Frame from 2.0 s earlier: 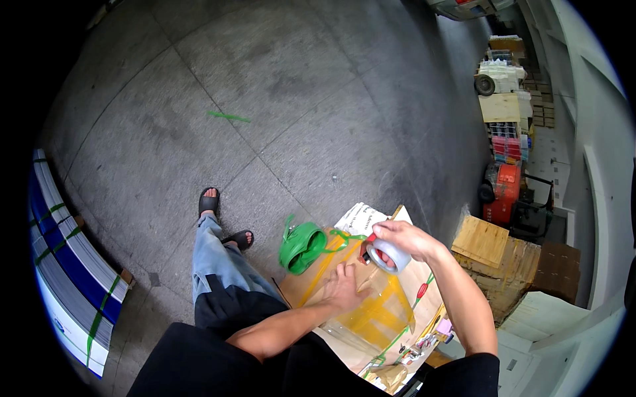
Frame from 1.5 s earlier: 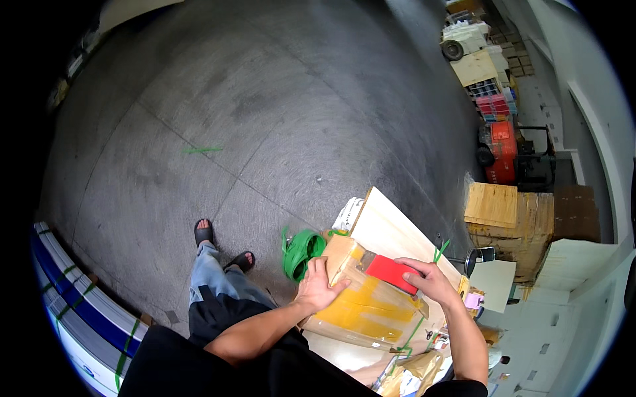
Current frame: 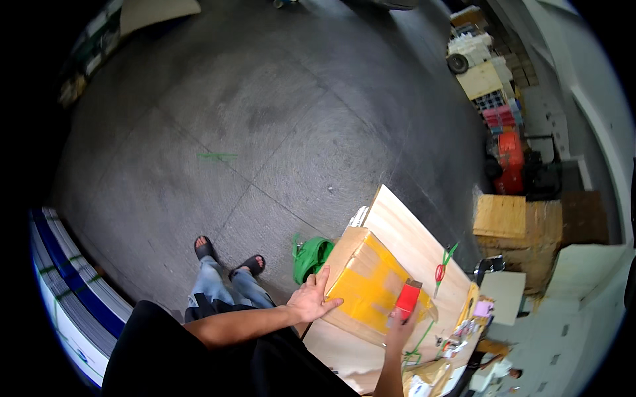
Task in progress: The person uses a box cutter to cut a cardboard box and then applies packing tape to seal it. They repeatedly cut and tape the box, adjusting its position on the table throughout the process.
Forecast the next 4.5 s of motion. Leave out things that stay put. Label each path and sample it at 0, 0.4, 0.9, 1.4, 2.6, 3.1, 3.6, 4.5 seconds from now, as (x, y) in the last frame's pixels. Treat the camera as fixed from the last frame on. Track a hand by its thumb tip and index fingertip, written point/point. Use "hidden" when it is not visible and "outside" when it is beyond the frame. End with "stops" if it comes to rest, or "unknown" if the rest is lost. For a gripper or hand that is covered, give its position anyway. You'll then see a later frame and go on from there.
cardboard box with yellow tape: (370, 283) (364, 295) (368, 298) (376, 297) (364, 290) (360, 297) (374, 296) (391, 309)
red tape dispenser: (407, 300) (349, 253) (350, 258) (395, 303) (343, 287) (321, 294) (365, 323) (357, 327)
left hand: (341, 303)/(323, 267) (345, 304)/(325, 276) (346, 304)/(326, 282) (342, 307)/(332, 269) (327, 319)/(304, 315) (334, 321)/(318, 328) (328, 318)/(309, 324) (328, 334)/(346, 313)
right hand: (396, 308)/(416, 298) (346, 236)/(346, 226) (321, 237)/(332, 252) (406, 305)/(398, 293) (347, 284)/(344, 265) (287, 279)/(297, 282) (374, 336)/(366, 322) (359, 338)/(357, 331)

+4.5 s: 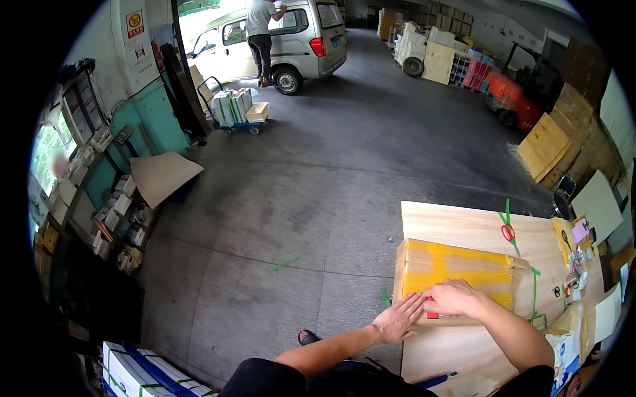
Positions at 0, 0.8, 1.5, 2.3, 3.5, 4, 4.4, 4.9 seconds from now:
cardboard box with yellow tape: (457, 278) (460, 279) (454, 269) (460, 272) (468, 271) (453, 289) (451, 286) (465, 313)
red tape dispenser: (437, 310) (493, 343) (457, 351) stops
left hand: (417, 330)/(422, 304) (431, 338)/(449, 305) (436, 333)/(456, 313) (412, 354)/(410, 343) (410, 259)/(421, 255) (405, 257)/(400, 273) (401, 246)/(397, 251) (392, 332)/(409, 343)
right hand: (426, 307)/(428, 307) (506, 339)/(506, 336) (449, 329)/(464, 328) (412, 311)/(410, 313) (428, 336)/(427, 333) (398, 348)/(402, 333) (405, 338)/(399, 339) (450, 346)/(456, 349)

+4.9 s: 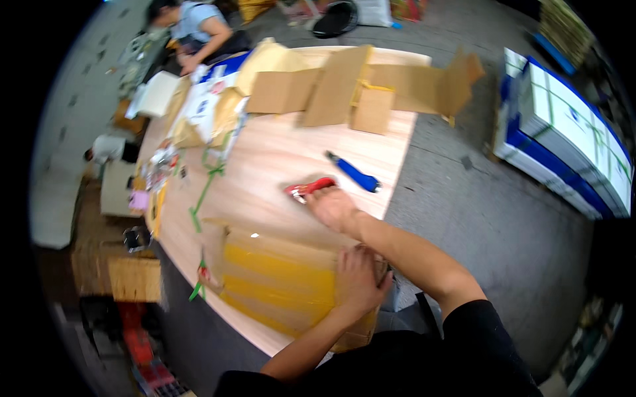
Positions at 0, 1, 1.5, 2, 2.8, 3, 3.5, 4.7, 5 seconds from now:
cardboard box with yellow tape: (293, 286) (345, 312) (338, 315) (395, 355) (395, 355) (388, 348) (400, 379) (326, 371) (317, 353)
red tape dispenser: (311, 190) (413, 277) (439, 318) (437, 345) (387, 338) (376, 337) (379, 330) (326, 373) (339, 364)
left hand: (388, 274)/(373, 251) (365, 273)/(357, 266) (369, 292)/(359, 278) (441, 302)/(415, 312) (370, 233)/(364, 235) (352, 247)/(345, 247) (373, 260)/(374, 243) (334, 341)/(351, 338) (333, 338)/(344, 333)
right hand: (319, 209)/(314, 200) (431, 277)/(416, 276) (451, 319)/(439, 316) (447, 345)/(435, 344) (401, 334)/(387, 339) (391, 330)/(377, 335) (397, 322)/(382, 327) (339, 370)/(327, 372) (348, 364)/(346, 361)

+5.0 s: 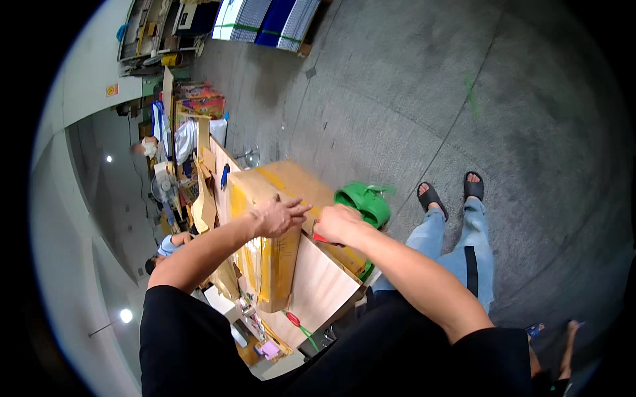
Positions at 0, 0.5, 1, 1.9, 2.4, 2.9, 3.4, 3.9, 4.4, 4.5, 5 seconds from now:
cardboard box with yellow tape: (264, 243) (265, 243) (263, 235) (263, 235) (264, 235) (250, 233) (242, 224) (256, 239) (261, 247) (262, 244) (260, 237)
red tape dispenser: (326, 236) (340, 285) (451, 170) (275, 183) (270, 184) (282, 196) (306, 203) (334, 256) (336, 276) (343, 230) (334, 243)
left hand: (291, 228)/(306, 218) (291, 232)/(306, 219) (310, 278)/(312, 270) (246, 170)/(240, 177) (250, 199)/(244, 206) (234, 188)/(237, 190) (282, 237)/(257, 205) (279, 237)/(287, 202) (283, 246)/(298, 222) (279, 270)/(288, 250) (279, 220)/(311, 233)
right hand: (318, 225)/(329, 228) (319, 269)/(331, 271) (453, 159)/(457, 172) (276, 164)/(281, 182) (269, 165)/(273, 181) (280, 176)/(287, 191) (301, 184)/(308, 198) (328, 238)/(336, 254) (322, 259)/(335, 260) (340, 220)/(355, 232) (338, 241)/(360, 243)

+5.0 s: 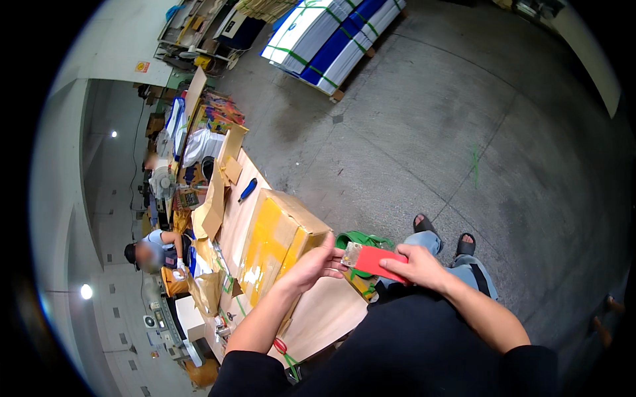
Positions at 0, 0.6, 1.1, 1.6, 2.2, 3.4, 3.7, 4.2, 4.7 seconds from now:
cardboard box with yellow tape: (278, 253) (278, 253) (278, 254) (271, 256) (273, 258) (273, 253) (270, 256) (271, 272) (267, 270)
red tape dispenser: (376, 262) (320, 212) (319, 226) (358, 264) (358, 299) (437, 159) (390, 140) (304, 128) (240, 190)
left hand: (326, 235)/(348, 253) (267, 185)/(260, 190) (264, 224)/(252, 213) (314, 264)/(289, 232) (320, 253)/(291, 221) (276, 197)/(272, 191) (271, 192)/(278, 195) (281, 189)/(286, 196) (269, 201)/(261, 223)
right hand: (383, 259)/(397, 266) (322, 195)/(325, 212) (319, 205)/(323, 222) (358, 243)/(362, 262) (334, 295)/(350, 284) (441, 148)/(449, 161) (391, 132)/(400, 140) (303, 122)/(313, 122) (236, 182)/(246, 179)

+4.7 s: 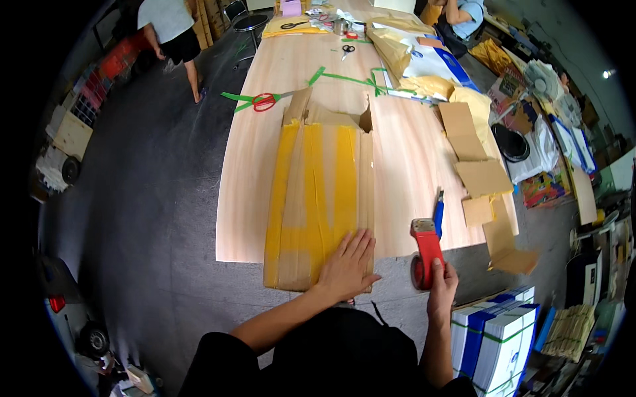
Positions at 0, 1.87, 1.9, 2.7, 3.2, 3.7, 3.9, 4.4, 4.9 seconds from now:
cardboard box with yellow tape: (320, 203) (308, 223) (307, 224) (293, 249) (304, 242) (317, 237) (317, 246) (314, 254) (316, 258)
red tape dispenser: (426, 255) (400, 165) stops
left hand: (379, 277)/(373, 241) (286, 265)/(280, 261) (286, 265)/(280, 261) (251, 278)/(245, 269) (253, 263)/(243, 252) (329, 273)/(315, 247) (321, 274)/(309, 251) (292, 308)/(285, 301) (287, 323)/(285, 324)
right hand: (437, 260)/(430, 270) (381, 239)/(390, 223) (375, 248)/(384, 232) (347, 247)/(358, 224) (327, 300)/(328, 290) (361, 287)/(365, 269) (361, 289)/(363, 272) (390, 277)/(385, 273) (432, 218)/(439, 211)

